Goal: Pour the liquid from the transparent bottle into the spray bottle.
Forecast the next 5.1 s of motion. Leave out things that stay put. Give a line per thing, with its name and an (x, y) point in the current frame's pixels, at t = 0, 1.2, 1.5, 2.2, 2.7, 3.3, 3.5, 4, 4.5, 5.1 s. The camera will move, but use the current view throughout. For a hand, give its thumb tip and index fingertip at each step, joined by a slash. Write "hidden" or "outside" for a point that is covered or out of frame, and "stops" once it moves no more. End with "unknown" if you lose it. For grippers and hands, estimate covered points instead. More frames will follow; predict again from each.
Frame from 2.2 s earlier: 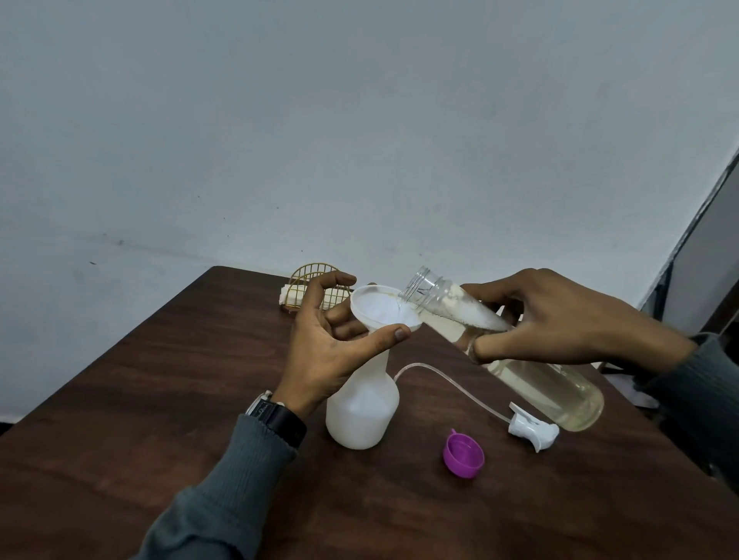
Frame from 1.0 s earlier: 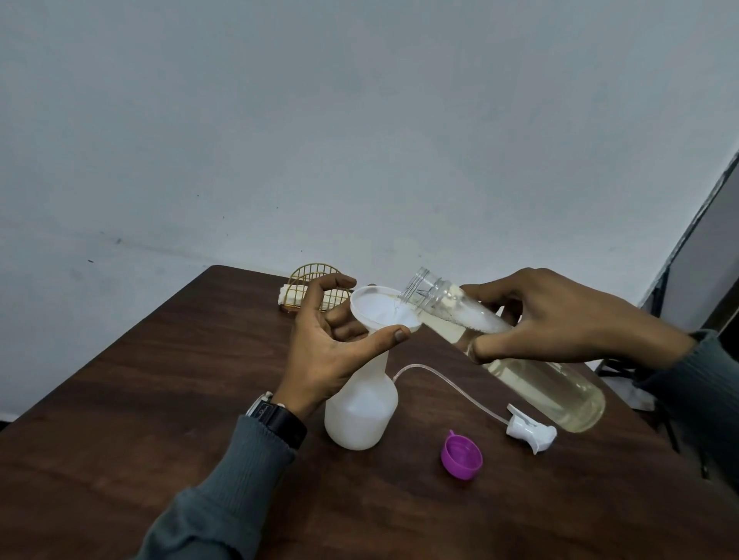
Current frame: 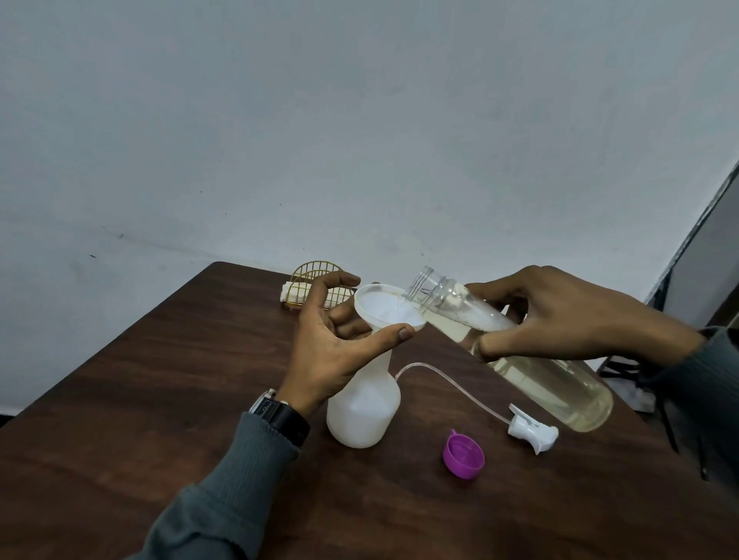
right hand: (470, 349)/(462, 325) (471, 346)/(453, 315) (471, 348)/(451, 309) (468, 347)/(454, 311) (463, 348)/(468, 322) (466, 345)/(464, 328) (468, 347)/(459, 325) (468, 345)/(447, 309) (467, 344)/(448, 310) (466, 346)/(453, 313)

